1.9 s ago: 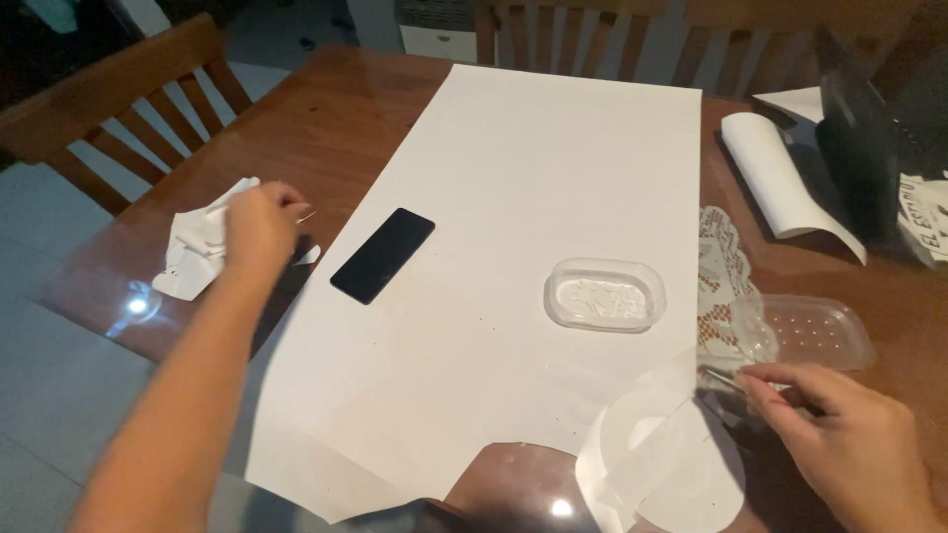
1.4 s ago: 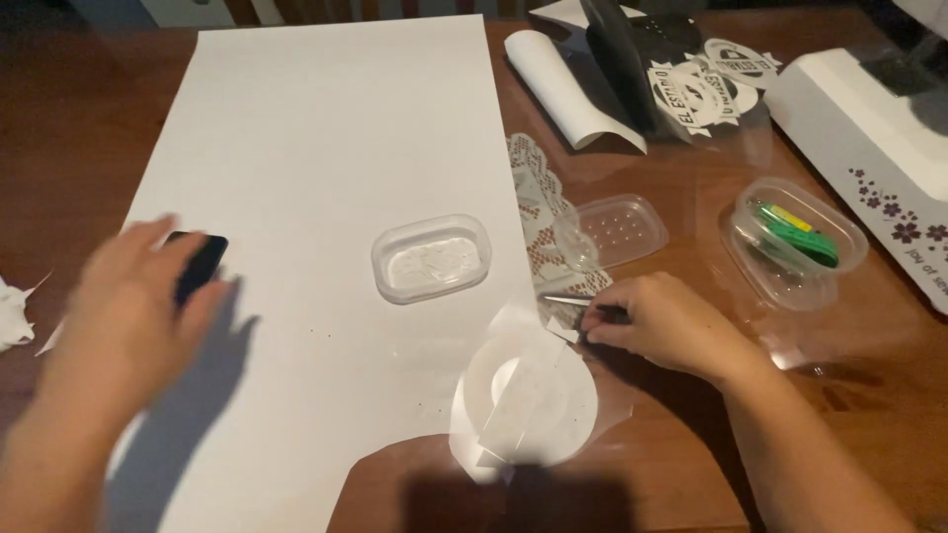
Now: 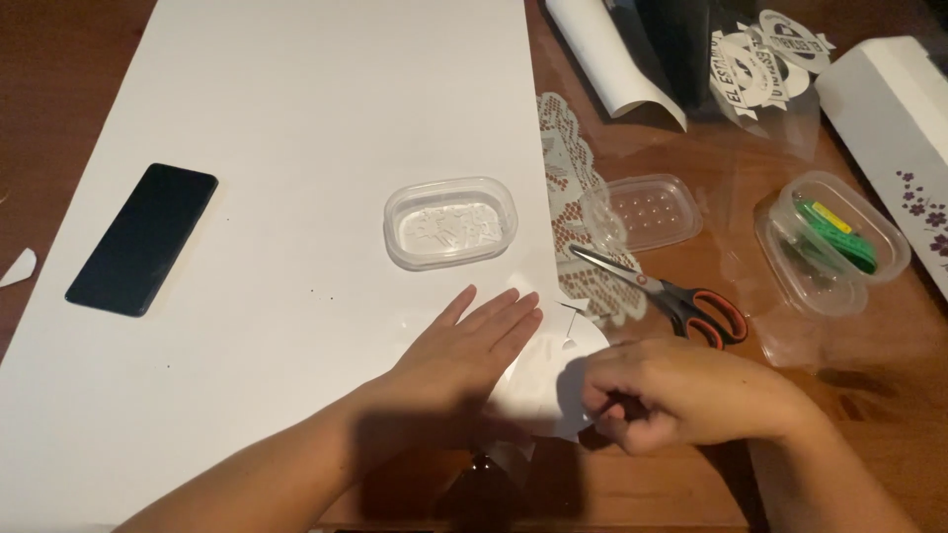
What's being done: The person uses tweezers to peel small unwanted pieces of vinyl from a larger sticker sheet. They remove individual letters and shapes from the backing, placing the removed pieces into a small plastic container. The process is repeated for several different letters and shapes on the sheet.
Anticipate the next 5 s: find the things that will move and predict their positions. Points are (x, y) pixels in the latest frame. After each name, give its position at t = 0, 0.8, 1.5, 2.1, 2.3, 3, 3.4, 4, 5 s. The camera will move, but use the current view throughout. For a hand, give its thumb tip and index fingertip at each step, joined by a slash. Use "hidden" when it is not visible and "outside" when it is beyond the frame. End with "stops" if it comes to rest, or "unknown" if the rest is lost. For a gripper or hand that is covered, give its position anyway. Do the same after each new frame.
peeled white vinyl scrap: hidden hidden (574, 384) (597, 408) (631, 400) (631, 310) (544, 360) hidden hidden
left hand: (516, 438)/(536, 315) (534, 451)/(535, 316) (536, 457)/(534, 316) (537, 462)/(532, 316) (531, 451)/(533, 318) (524, 477)/(538, 319) (538, 365)/(545, 340) (522, 357)/(507, 377) (546, 346)/(539, 359)
right hand: (627, 420)/(618, 417) (596, 367)/(592, 361) (623, 405)/(615, 411) (651, 429)/(644, 431) (677, 404)/(678, 403) (657, 319)/(665, 319) (553, 358)/(559, 357) (581, 369)/(575, 366) (539, 358)/(549, 348)

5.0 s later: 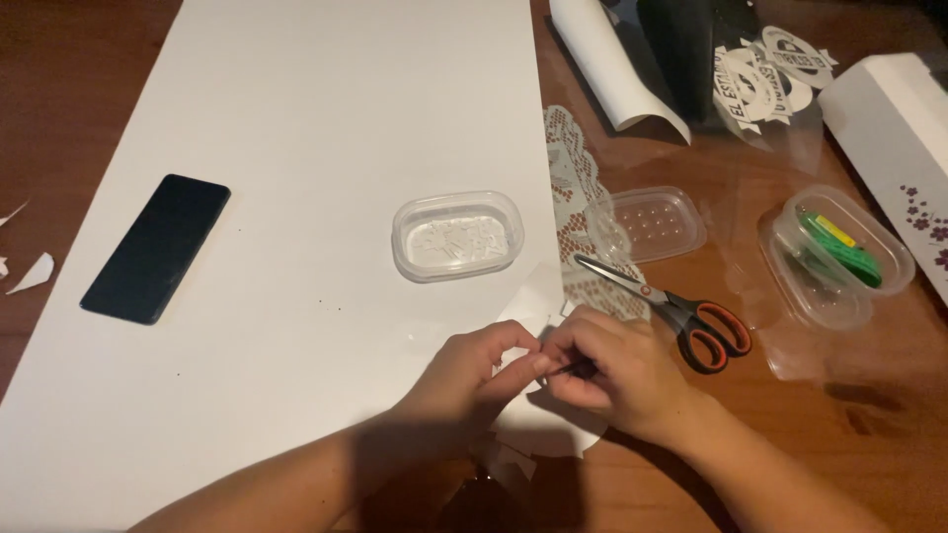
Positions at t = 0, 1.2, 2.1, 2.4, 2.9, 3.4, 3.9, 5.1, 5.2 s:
white vinyl sticker on clear backing sheet: (536, 400) (551, 396) (510, 440) (523, 350) (576, 266) (591, 89) (623, 142) (645, 196) (653, 193)
left hand: (554, 358)/(548, 371) (365, 344)/(348, 291) (381, 459)/(451, 380) (383, 411)/(316, 243) (472, 377)/(454, 225) (545, 202)/(500, 36) (410, 132)/outside (517, 250)/(508, 142) (526, 258)/(523, 128)
right hand: (547, 370)/(558, 361) (596, 353)/(604, 279) (643, 349)/(637, 325) (679, 316)/(667, 297) (728, 289)/(718, 271) (779, 186)/(730, 186) (801, 185)/(759, 216) (798, 161)/(781, 231) (794, 159)/(768, 221)

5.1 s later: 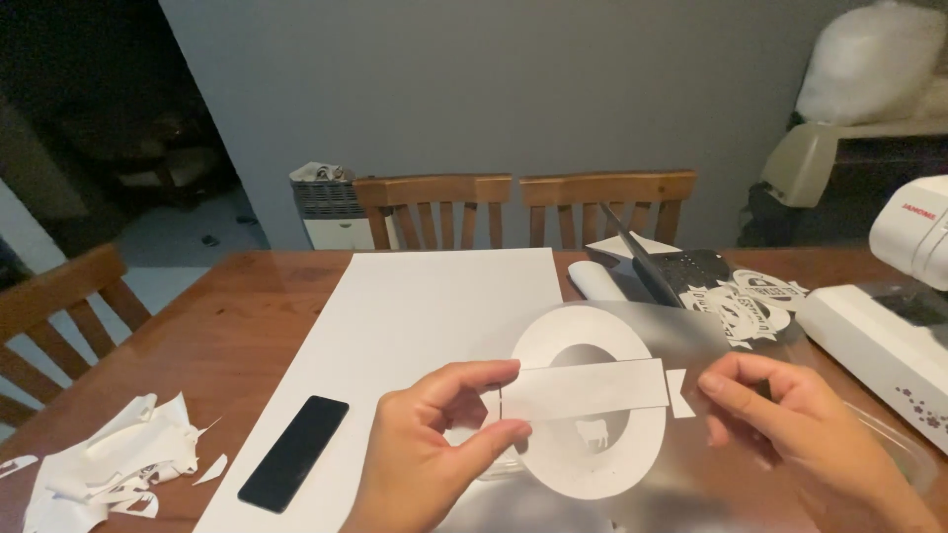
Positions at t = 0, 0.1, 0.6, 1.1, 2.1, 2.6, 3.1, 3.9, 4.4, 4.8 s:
white vinyl sticker on clear backing sheet: (584, 397) (588, 395) (579, 393) (532, 455) outside outside outside stops
black tweezers: hidden hidden hidden hidden (672, 466) (646, 486) outside outside stops
left hand: (524, 425)/(518, 374) (529, 429)/(523, 368) (517, 402)/(509, 355) (480, 447)/(475, 393) outside/(572, 523) outside/(572, 522) outside outside stops
right hand: (703, 374)/(713, 419) (704, 373)/(707, 414) (719, 399)/(707, 424) outside/(625, 529) (687, 441)/(658, 465) (632, 500)/(630, 485) outside outside stops

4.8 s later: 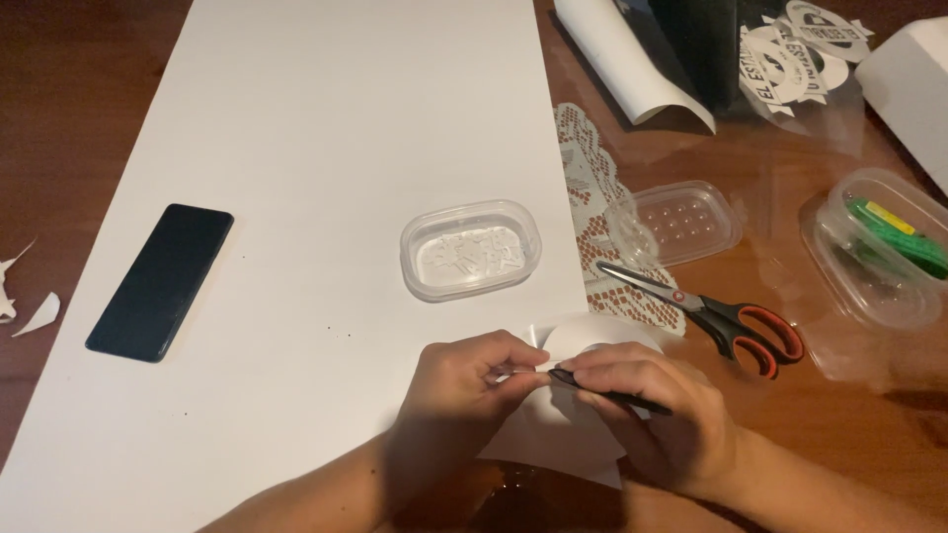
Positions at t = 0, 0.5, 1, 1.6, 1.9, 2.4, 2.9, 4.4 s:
white vinyl sticker on clear backing sheet: (570, 400) (572, 399) (582, 391) (584, 375) (581, 379) (581, 379) (599, 389) (596, 397)
black tweezers: (607, 391) (607, 395) (605, 387) (619, 357) (609, 358) (603, 390) (571, 249) (628, 322)
left hand: (543, 372)/(544, 367) (546, 377)/(544, 357) (548, 380)/(552, 327) (544, 388)/(544, 315) (542, 391)/(547, 318) (545, 387)/(545, 315) (538, 402)/(554, 328) (546, 404)/(554, 362)
right hand: (588, 394)/(579, 378) (593, 399)/(580, 388) (590, 392)/(581, 377) (599, 364)/(598, 347) (590, 368)/(589, 347) (587, 400)/(579, 387) (555, 261)/(554, 249) (615, 330)/(601, 328)

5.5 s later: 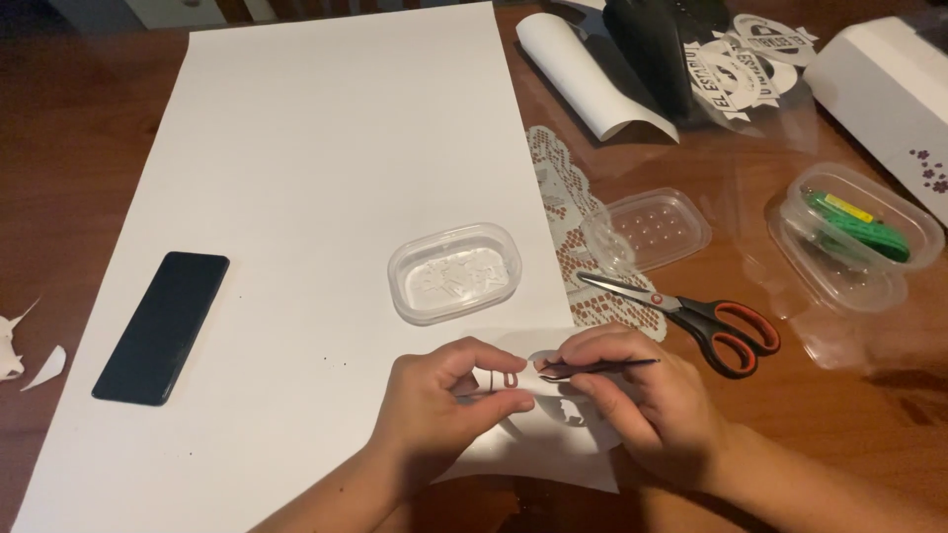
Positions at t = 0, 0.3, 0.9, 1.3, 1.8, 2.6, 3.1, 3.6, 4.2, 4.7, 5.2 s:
white vinyl sticker on clear backing sheet: (560, 392) (556, 408) (556, 416) (555, 420) (557, 422) (557, 423) (559, 422) (561, 423) (561, 426) stops
black tweezers: (597, 367) (600, 402) (598, 407) (596, 407) (598, 385) (600, 403) (601, 404) (602, 403) (600, 405) (603, 395) (604, 408)
left hand: (531, 402)/(519, 374) (534, 408)/(524, 395) (536, 413)/(527, 404) (537, 415)/(531, 408) (544, 423)/(533, 414) (544, 421)/(533, 418) stops
right hand: (584, 380)/(570, 358) (580, 412)/(573, 384) (581, 421)/(567, 396) (578, 419)/(566, 397) (580, 405)/(577, 378) (587, 418)/(571, 397) (586, 420)/(570, 400) (588, 419)/(573, 401) (585, 419)/(575, 399) (586, 415)/(578, 394) (591, 422)/(575, 407)

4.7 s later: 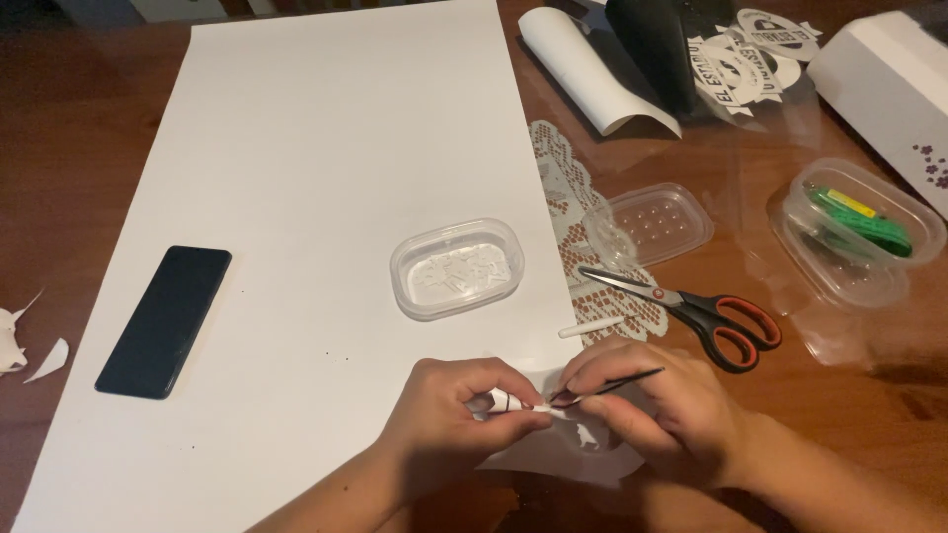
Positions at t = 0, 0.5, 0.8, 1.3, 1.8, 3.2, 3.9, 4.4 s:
white vinyl sticker on clear backing sheet: (570, 419) (568, 420) (568, 420) (566, 420) (565, 422) (582, 408) (576, 390) (571, 364)
black tweezers: (604, 386) (605, 399) (605, 399) (606, 405) (605, 412) (569, 237) (585, 237) (642, 301)
left hand: (545, 419)/(535, 412) (547, 419)/(534, 414) (546, 420)/(535, 411) (547, 421)/(535, 412) (546, 420)/(533, 412) (544, 439)/(552, 405) (535, 402)/(537, 360) (504, 359)/(469, 277)
right hand: (587, 406)/(579, 385) (592, 413)/(576, 398) (591, 413)/(574, 396) (597, 418)/(575, 402) (594, 423)/(572, 408) (557, 251)/(551, 244) (572, 252)/(564, 240) (636, 311)/(616, 303)

